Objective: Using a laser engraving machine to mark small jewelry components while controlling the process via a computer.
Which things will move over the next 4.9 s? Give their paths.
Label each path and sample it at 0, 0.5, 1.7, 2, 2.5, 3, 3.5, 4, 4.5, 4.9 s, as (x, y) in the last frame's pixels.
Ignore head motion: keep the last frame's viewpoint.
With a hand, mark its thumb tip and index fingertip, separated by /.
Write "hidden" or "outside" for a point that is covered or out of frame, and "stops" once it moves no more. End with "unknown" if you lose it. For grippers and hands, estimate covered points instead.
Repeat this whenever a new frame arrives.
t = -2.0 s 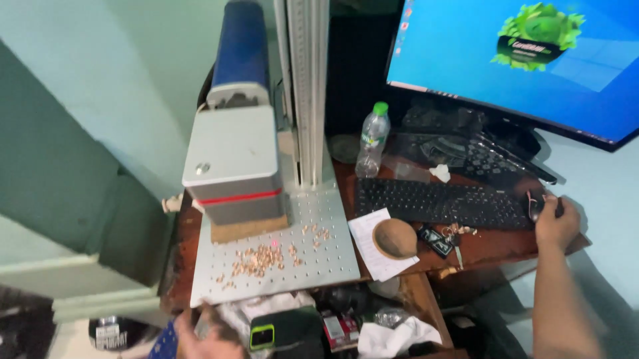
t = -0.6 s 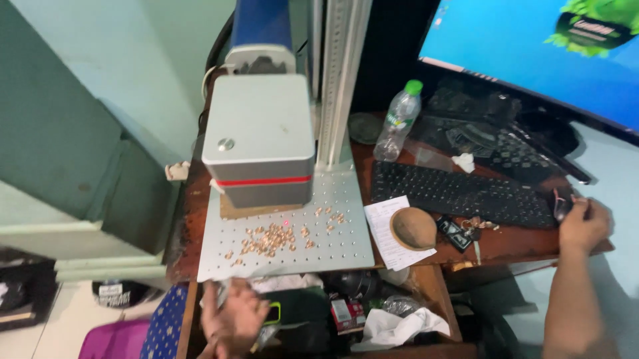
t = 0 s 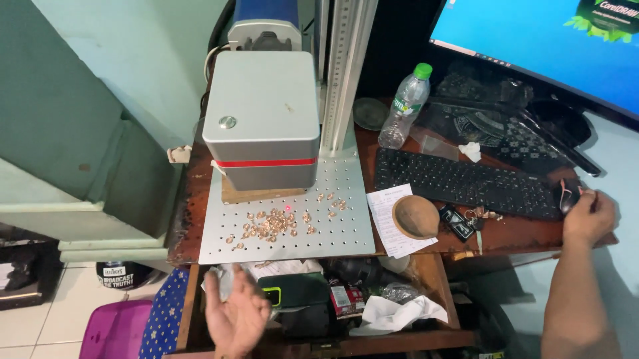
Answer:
silver metal ring: hidden (245, 319) (328, 242) (317, 238) (287, 276) (287, 286) (292, 277) (284, 270) (335, 248) (347, 236)
black computer mouse: (570, 194) (570, 194) (586, 204) stops
left hand: (208, 270)/(235, 267) (208, 268)/(240, 261) (270, 231)/(318, 212) (267, 228)/(296, 211) (285, 286)/(287, 273) (276, 296)/(284, 288) (285, 280)/(286, 272) (274, 273)/(280, 266) (326, 248)/(331, 242) (335, 235)/(341, 229)
right hand: (595, 189)/(593, 189) (596, 190)/(596, 189) (331, 248)/(335, 236) (320, 238)/(322, 232) (288, 281)/(294, 273) (292, 289)/(290, 278) (294, 281)/(295, 272) outside (348, 265)/(350, 243) (357, 239)/(357, 230)

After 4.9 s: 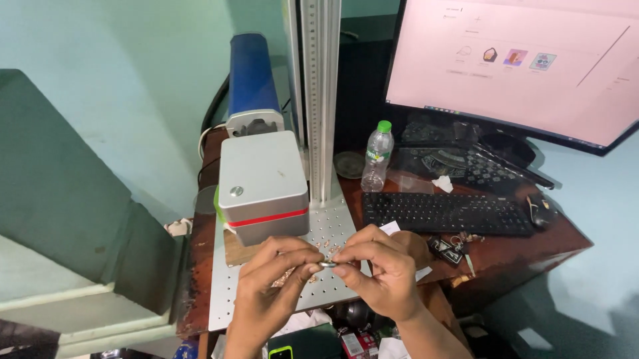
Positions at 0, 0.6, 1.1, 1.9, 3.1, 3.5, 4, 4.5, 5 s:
silver metal ring: (327, 264) (318, 266) (320, 268) (322, 269) (324, 273) (322, 277) (323, 278) (324, 276) (320, 269)
left hand: (317, 265)/(322, 259) (307, 268)/(312, 261) (309, 268)/(314, 262) (312, 269)/(316, 261) (311, 280)/(316, 269) (311, 284)/(316, 274) (317, 278)/(321, 266) (312, 279)/(318, 267) (308, 271)/(313, 262)
right hand: (337, 266)/(336, 259) (327, 267)/(326, 259) (331, 269)/(330, 261) (332, 274)/(333, 265) (333, 273)/(332, 264) (329, 279)/(326, 266) (334, 278)/(331, 269) (333, 278)/(330, 267) (329, 272)/(325, 260)

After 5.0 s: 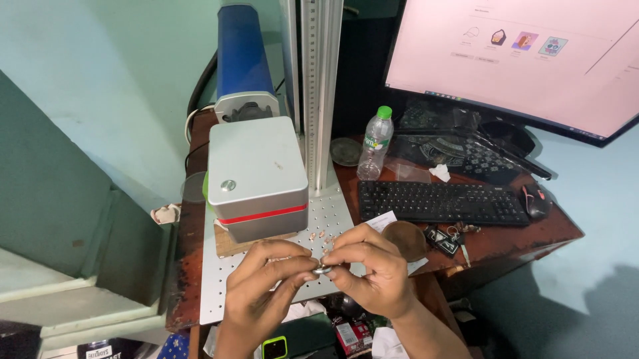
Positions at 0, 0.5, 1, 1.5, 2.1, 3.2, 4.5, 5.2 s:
silver metal ring: (321, 269) (321, 266) (325, 267) (325, 266) (320, 267) (318, 260) (299, 268) (298, 268)
left hand: (309, 272)/(315, 262) (310, 268)/(314, 256) (314, 270)/(317, 258) (312, 274)/(318, 263) (320, 277)/(318, 274) (319, 265)/(323, 262) (303, 291)/(302, 254) (303, 288)/(302, 252)
right hand: (331, 272)/(326, 259) (331, 269)/(329, 258) (334, 269)/(333, 259) (333, 267)/(329, 253) (369, 236)/(363, 227) (531, 191)/(545, 186) (535, 199)/(537, 189) (535, 199)/(535, 189)

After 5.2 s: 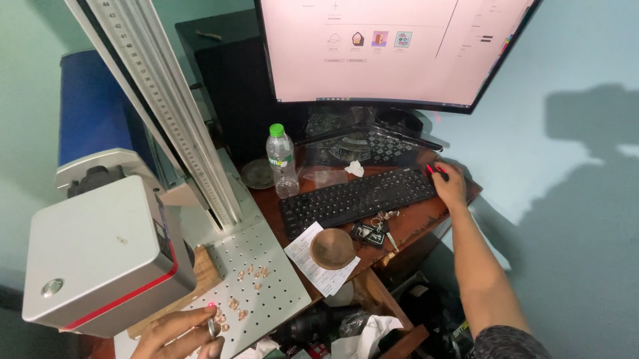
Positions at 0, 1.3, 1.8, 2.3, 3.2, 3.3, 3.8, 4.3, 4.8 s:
left hand: (224, 348)/(212, 309) (205, 338)/(221, 320) (212, 349)/(223, 319) (216, 355)/(212, 314) (211, 336)/(225, 319) (212, 341)/(226, 319) (212, 350)/(219, 318) (206, 312)/(220, 316) (212, 344)/(222, 321)

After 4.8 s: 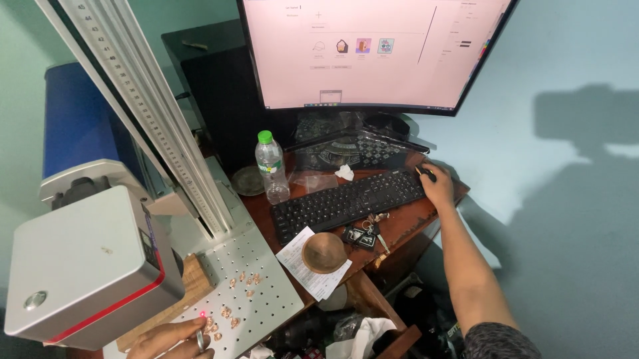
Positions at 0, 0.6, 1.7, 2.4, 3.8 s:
left hand: (204, 352)/(214, 328) (203, 354)/(217, 331) (218, 357)/(211, 320) (210, 355)/(212, 320) outside/(211, 330)

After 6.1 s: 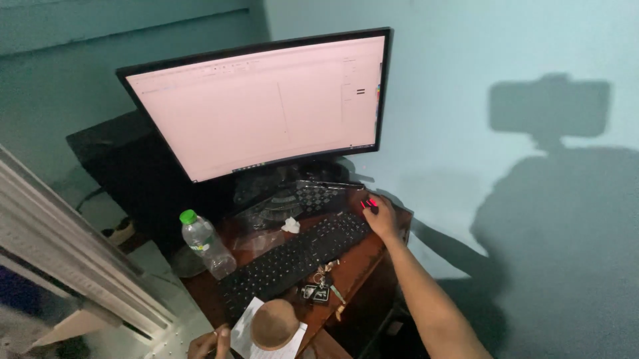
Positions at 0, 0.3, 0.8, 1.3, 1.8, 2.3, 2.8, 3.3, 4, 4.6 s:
silver metal ring: (217, 333) (220, 317) (225, 295) (224, 294) (224, 292) (225, 290) (226, 290) (219, 284) hidden hidden
left hand: (226, 330)/(226, 324) (223, 315)/(225, 321) (233, 309)/(226, 290) (232, 309)/(228, 289) (246, 302)/(229, 283) (254, 305)/(231, 285) (258, 320)/(231, 280) (234, 299)/(223, 275) outside outside
right hand: (366, 208)/(370, 195) (366, 207)/(372, 194) (365, 203)/(377, 191) (366, 196)/(374, 189) (318, 229)/(317, 213) (290, 291)/(284, 258) outside/(257, 306) outside/(253, 309) outside outside

